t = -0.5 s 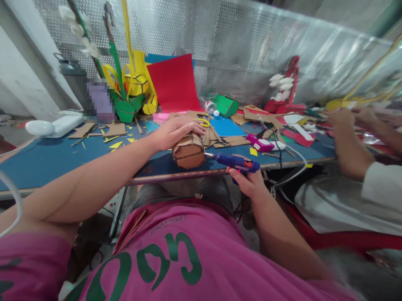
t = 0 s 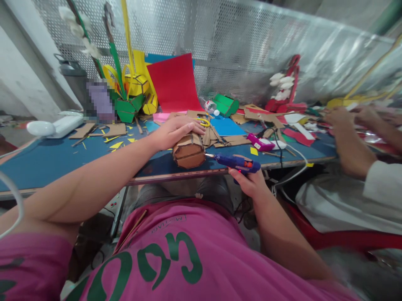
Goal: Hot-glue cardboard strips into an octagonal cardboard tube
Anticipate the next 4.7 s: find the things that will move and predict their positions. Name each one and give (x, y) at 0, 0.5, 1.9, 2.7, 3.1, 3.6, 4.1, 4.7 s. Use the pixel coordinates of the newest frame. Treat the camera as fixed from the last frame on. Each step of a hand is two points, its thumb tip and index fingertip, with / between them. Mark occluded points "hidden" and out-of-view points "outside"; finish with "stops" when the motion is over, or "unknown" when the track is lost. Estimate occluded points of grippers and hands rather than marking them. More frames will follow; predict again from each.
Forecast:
blue hot glue gun: (238, 164) (238, 165) (236, 158) (236, 155) stops
right hand: (226, 167)/(229, 170) (226, 169)/(227, 170) (227, 166)/(227, 168) (230, 162)/(228, 164) stops

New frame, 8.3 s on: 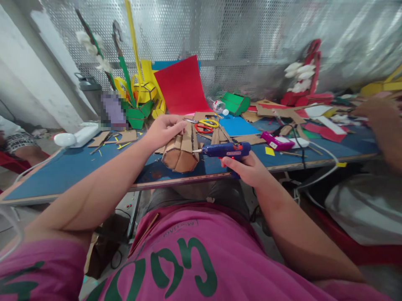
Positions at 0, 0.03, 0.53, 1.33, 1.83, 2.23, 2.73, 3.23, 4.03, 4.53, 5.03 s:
blue hot glue gun: (228, 151) (228, 151) (231, 151) (231, 162) (228, 160) (231, 154) (233, 154) (232, 163) (246, 148) (246, 148) (253, 144)
left hand: (188, 124)/(179, 135) (188, 124)/(178, 135) (187, 124)/(179, 135) (188, 124)/(181, 135) (188, 124)/(182, 136) (188, 124)/(182, 135) (189, 124)/(182, 135) (189, 124)/(182, 135) (184, 130)/(190, 137) (168, 156)/(193, 133) unknown
right hand: (216, 159)/(223, 166) (215, 159)/(223, 166) (218, 160)/(222, 166) (215, 170)/(228, 174) (212, 170)/(227, 172) (216, 164)/(220, 165) (221, 164)/(223, 168) (220, 172)/(226, 172) (240, 152)/(236, 157) (239, 152)/(237, 156) (249, 144)/(243, 155)

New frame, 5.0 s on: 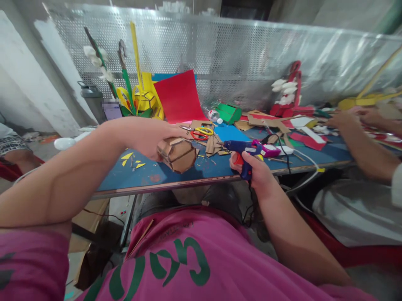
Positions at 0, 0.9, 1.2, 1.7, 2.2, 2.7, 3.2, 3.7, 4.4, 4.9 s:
octagonal cardboard tube: (179, 149) (174, 140) (178, 148) (170, 161) (163, 160) (161, 160) (172, 152) (162, 152) (160, 154) (154, 153)
blue hot glue gun: (243, 150) (238, 151) (238, 153) (236, 156) (233, 157) (232, 157) (225, 153) (220, 157) (206, 157) (218, 148)
right hand: (239, 150)/(235, 160) (233, 154)/(229, 158) (231, 154)/(230, 159) (228, 159)/(228, 164) (224, 161)/(225, 167) (223, 161)/(223, 169) (217, 157)/(218, 163) (210, 163)/(215, 168) (194, 163)/(201, 169) (213, 147)/(213, 156)

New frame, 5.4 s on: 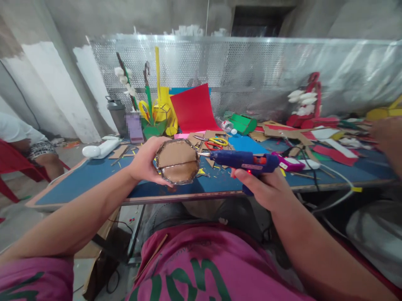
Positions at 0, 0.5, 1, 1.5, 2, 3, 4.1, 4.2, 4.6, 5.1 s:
octagonal cardboard tube: (178, 161) (180, 160) (179, 160) (180, 159) (180, 160) (181, 160) (183, 156) stops
blue hot glue gun: (246, 162) (244, 160) (246, 165) (250, 170) (246, 164) (243, 161) (231, 190) (230, 191) (225, 191) (233, 187)
right hand: (230, 168)/(226, 172) (223, 167)/(221, 168) (228, 172)/(222, 170) (231, 176)/(230, 179) (235, 170)/(229, 177) (236, 170)/(229, 177) (227, 185)/(222, 184) (227, 186)/(222, 185) (223, 188)/(218, 188) (220, 189)/(223, 189)

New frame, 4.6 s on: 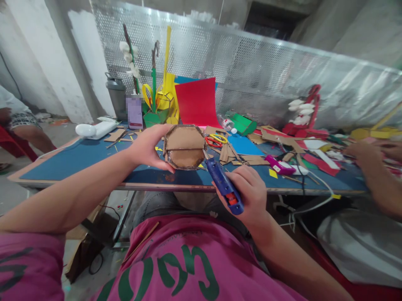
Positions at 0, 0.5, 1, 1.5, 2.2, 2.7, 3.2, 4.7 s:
blue hot glue gun: (224, 185) (232, 182) (235, 184) (239, 178) (241, 164) (247, 159) (252, 157) (249, 162)
right hand: (222, 182)/(218, 181) (219, 182)/(223, 182) (219, 186)/(225, 188) (221, 181)/(224, 188) (230, 170)/(223, 173) (238, 167)/(230, 174) (242, 165)/(232, 172) (241, 168)/(233, 177)

